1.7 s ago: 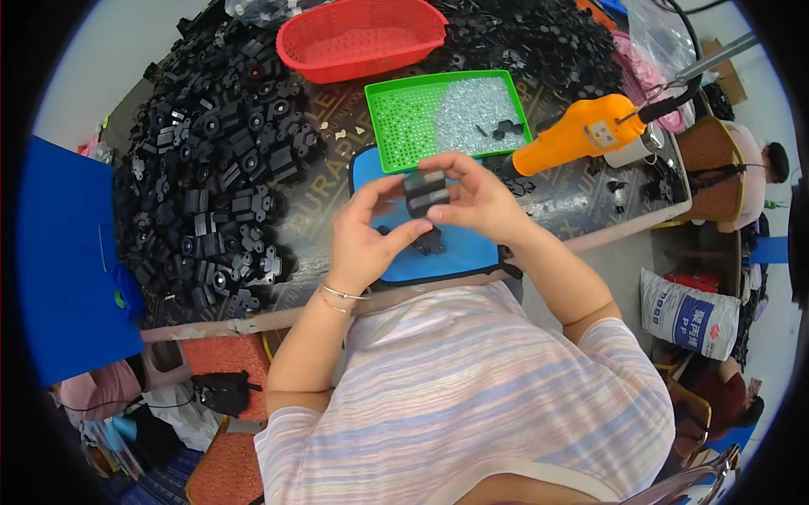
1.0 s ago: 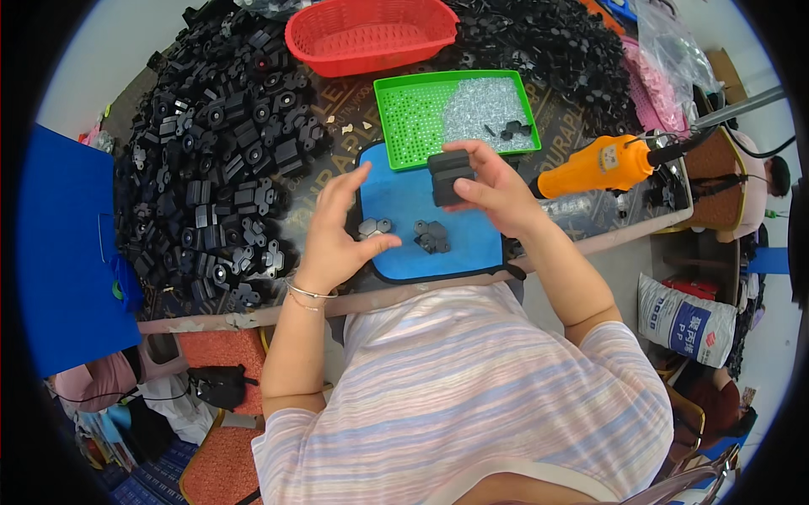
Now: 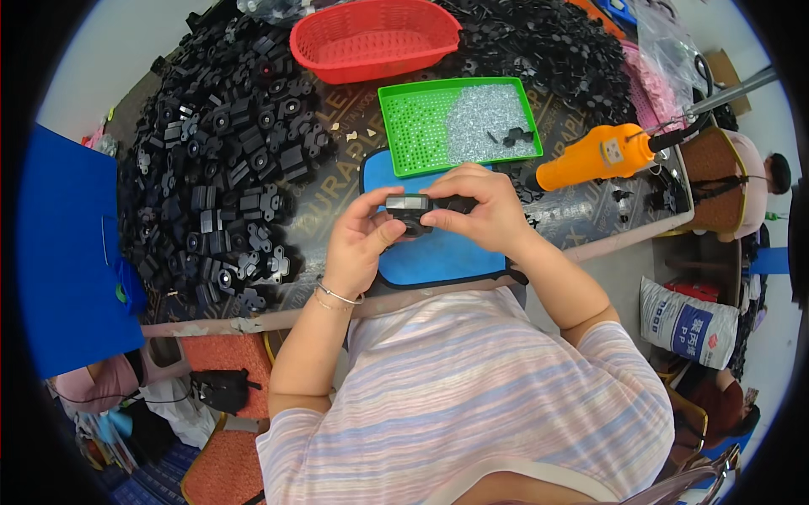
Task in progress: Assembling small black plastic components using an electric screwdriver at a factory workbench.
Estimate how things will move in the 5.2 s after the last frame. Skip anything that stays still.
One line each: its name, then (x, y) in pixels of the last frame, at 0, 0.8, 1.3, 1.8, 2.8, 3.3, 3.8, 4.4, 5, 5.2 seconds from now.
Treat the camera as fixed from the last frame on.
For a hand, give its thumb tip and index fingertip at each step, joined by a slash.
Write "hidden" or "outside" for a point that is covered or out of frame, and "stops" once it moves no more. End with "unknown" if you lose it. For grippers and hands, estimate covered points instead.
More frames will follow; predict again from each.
black plastic housing: (455, 205) (368, 193) (423, 41) stops
black plastic housing: (407, 212) (370, 218) (335, 43) (346, 38) stops
black plastic housing: (390, 237) (390, 237) (390, 140) (415, 28) stops
black plastic housing: hidden hidden hidden hidden (385, 235) (393, 242) (391, 237) (433, 250) stops
black plastic housing: hidden hidden hidden (316, 140) (347, 147) (364, 152) stops
left hand: (402, 224)/(397, 187) (345, 201)/(359, 175) (334, 36)/(321, 31) (330, 162)/(309, 111) (390, 245)/(393, 200) (413, 266)/(383, 225) (400, 253)/(382, 224) (433, 273)/(421, 230) stops
right hand: (426, 226)/(427, 191) (413, 215)/(415, 159) (373, 160)/(376, 116) (391, 179)/(388, 145) (511, 213)/(519, 200) (527, 199)/(538, 188) (493, 209)/(500, 184) (469, 224)/(464, 214) (473, 221)/(463, 207) (473, 213)/(465, 199)

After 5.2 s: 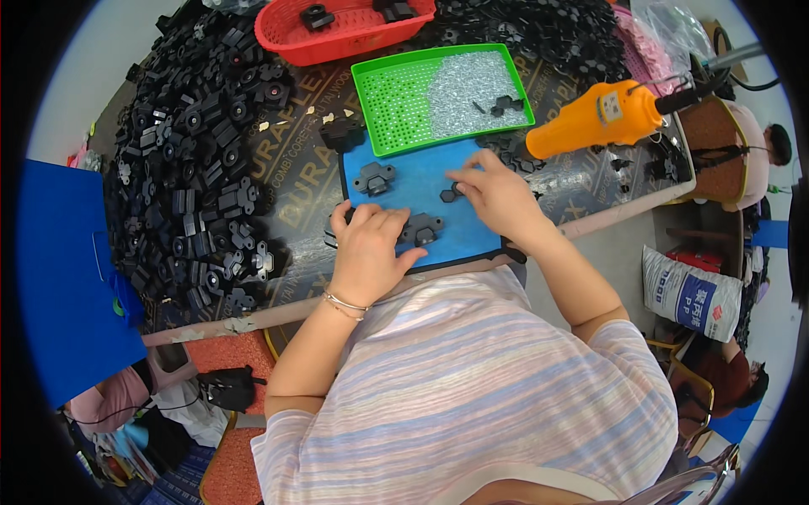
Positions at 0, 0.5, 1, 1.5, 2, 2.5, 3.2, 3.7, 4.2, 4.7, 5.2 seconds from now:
black plastic housing: (422, 230) (422, 231) (409, 239) (411, 239) (424, 236) (434, 202) (445, 198) stops
black plastic housing: (374, 178) (374, 178) (374, 178) (374, 178) (372, 179) (376, 187) (396, 212) stops
small black cover plate: (451, 193) (459, 193) (414, 233) (414, 232) hidden hidden hidden hidden hidden hidden hidden
small black cover plate: hidden hidden hidden hidden hidden hidden (489, 149) (473, 158) (400, 204) stops
left hand: (420, 254)/(407, 215) (419, 252)/(407, 220) (420, 250)/(408, 224) (419, 250)/(407, 225) (374, 196)/(356, 167) (382, 200)/(367, 173) (396, 234)/(390, 197) (403, 234)/(387, 192) (391, 213)/(383, 192) (399, 210)/(397, 194) (405, 220)/(394, 198)
right hand: (464, 189)/(454, 175) (467, 199)/(459, 180) (430, 236)/(419, 219) (429, 227)/(417, 210) (428, 238)/(417, 211) (446, 231)/(432, 222) (485, 159)/(492, 138) (469, 170)/(479, 164) (428, 205)/(425, 178) (439, 201)/(438, 169) (440, 201)/(438, 168)

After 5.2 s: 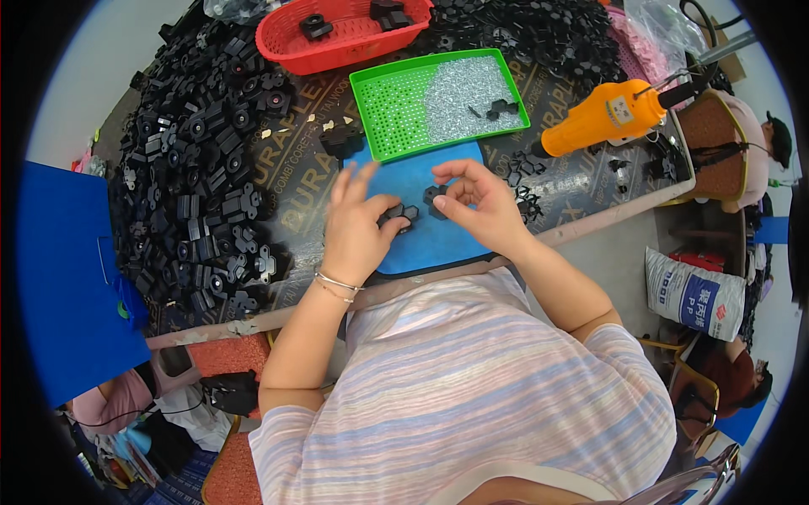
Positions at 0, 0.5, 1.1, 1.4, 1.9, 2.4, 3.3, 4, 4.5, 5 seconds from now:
black plastic housing: (397, 220) (397, 228) (396, 205) (396, 194) stops
black plastic housing: hidden hidden (344, 220) (347, 213) (385, 246) (391, 241) (397, 241) stops
small black cover plate: (501, 109) (501, 109) (501, 109) (501, 109) (501, 109) (501, 109) (458, 114) (468, 253) (404, 239) (402, 236)
left hand: (403, 224)/(393, 203) (408, 249)/(384, 205) (347, 245)/(337, 209) (345, 235)/(339, 201) (371, 259)/(381, 224) (387, 248)/(380, 223) (394, 242)/(381, 214) (421, 266)/(410, 220) (397, 247)/(399, 226) (391, 241)/(393, 223)
right hand: (437, 205)/(434, 173) (407, 226)/(399, 197) (396, 214)/(383, 194) (400, 232)/(384, 213) (459, 221)/(462, 205) (525, 125)/(526, 109) (453, 113)/(451, 95) (478, 244)/(475, 231) (443, 222)/(438, 206) (444, 225)/(439, 208)

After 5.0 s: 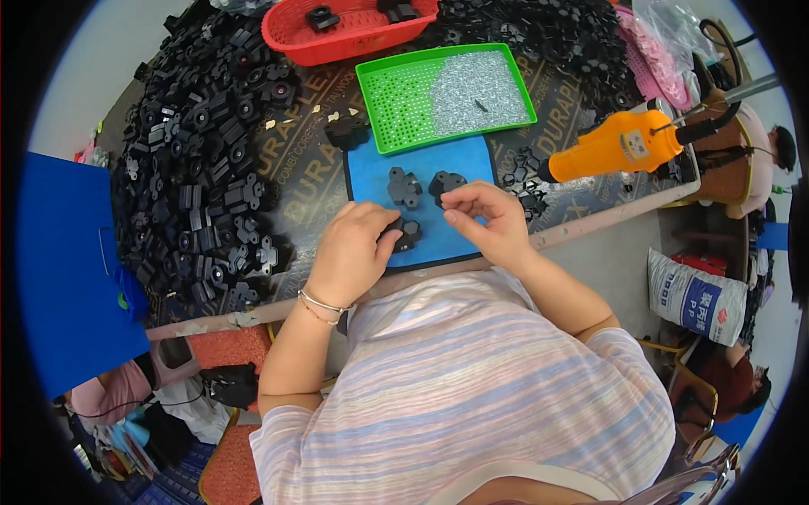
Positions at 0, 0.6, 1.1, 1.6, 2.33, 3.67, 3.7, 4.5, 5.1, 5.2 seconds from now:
black plastic housing: (404, 187) (404, 187) (404, 187) (404, 187) (404, 187) (404, 187) (403, 175) (411, 167) stops
black plastic housing: (402, 236) (403, 234) (396, 233) (396, 231) (387, 229) (385, 238) (385, 238) (403, 222) (402, 199) (402, 199)
small black cover plate: (406, 229) (406, 226) (398, 223) (396, 222) (429, 188) (387, 231) (386, 231) hidden hidden hidden
left hand: (394, 234)/(396, 216) (396, 232)/(397, 217) (393, 256)/(382, 212) (395, 251)/(385, 221) (387, 248)/(375, 201) (404, 255)/(384, 221) (404, 255)/(385, 221) (408, 242)/(398, 208) (351, 147)/(331, 113) (352, 152)/(335, 117)
right hand: (448, 218)/(443, 201) (434, 230)/(424, 211) (421, 232)/(411, 214) (424, 234)/(414, 219) (446, 202)/(439, 183) (415, 239)/(407, 227) (416, 237)/(407, 224) (442, 223)/(436, 193) (454, 212)/(450, 186) (458, 211)/(457, 187)

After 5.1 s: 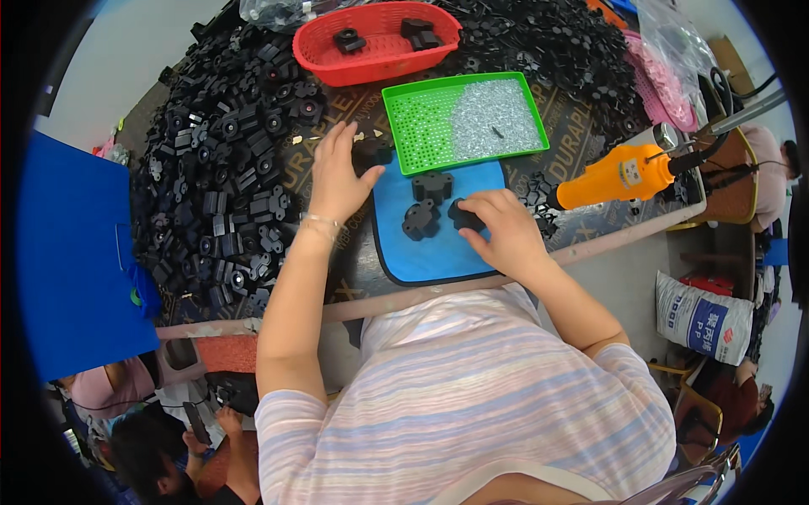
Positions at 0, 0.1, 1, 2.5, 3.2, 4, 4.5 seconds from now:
black plastic housing: (372, 153) (372, 153) (418, 249) (418, 248) (423, 253) (428, 252) (430, 253)
small black cover plate: hidden hidden (542, 207) (441, 231) (427, 245) (433, 242) (438, 244)
left hand: (375, 166)/(358, 132) (375, 170)/(361, 136) (422, 275)/(403, 242) (425, 276)/(406, 244) (433, 277)/(413, 247) (444, 271)/(416, 250) (443, 271)/(417, 249)
right hand: (470, 231)/(467, 207) (474, 230)/(474, 207) (536, 213)/(537, 205) (447, 242)/(440, 220) (436, 255)/(429, 234) (441, 247)/(431, 230) (449, 249)/(438, 232)

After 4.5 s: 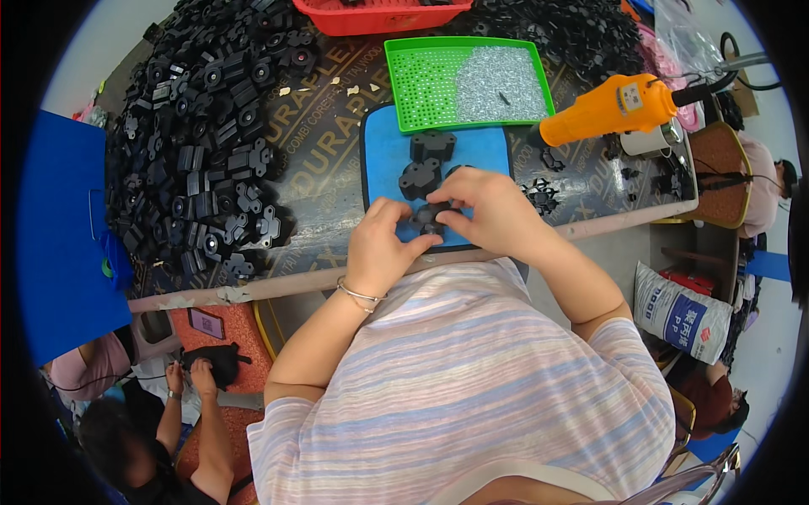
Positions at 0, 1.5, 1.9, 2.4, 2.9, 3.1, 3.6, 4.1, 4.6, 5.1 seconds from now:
black plastic housing: (460, 172) (460, 172) (467, 183) stops
black plastic housing: hidden hidden hidden (268, 156) (318, 162) (350, 182) (365, 189) (368, 206) stops
small black cover plate: hidden hidden hidden hidden hidden hidden (567, 184) (561, 185) (474, 188) (371, 198)
left hand: (436, 241)/(409, 216) (405, 197)/(383, 187) (398, 202)/(395, 173) (281, 169)/(268, 138) (333, 185)/(315, 134) (351, 208)/(352, 154) (363, 207)/(357, 152) (370, 227)/(353, 169) (385, 250)/(387, 230) (361, 210)/(362, 186)
right hand: (446, 217)/(435, 197) (444, 244)/(443, 198) (464, 197)/(465, 163) (451, 177)/(444, 162) (502, 254)/(497, 241) (553, 216)/(556, 211) (569, 180)/(567, 169) (563, 200)/(561, 185) (413, 242)/(396, 187) (453, 214)/(453, 154)

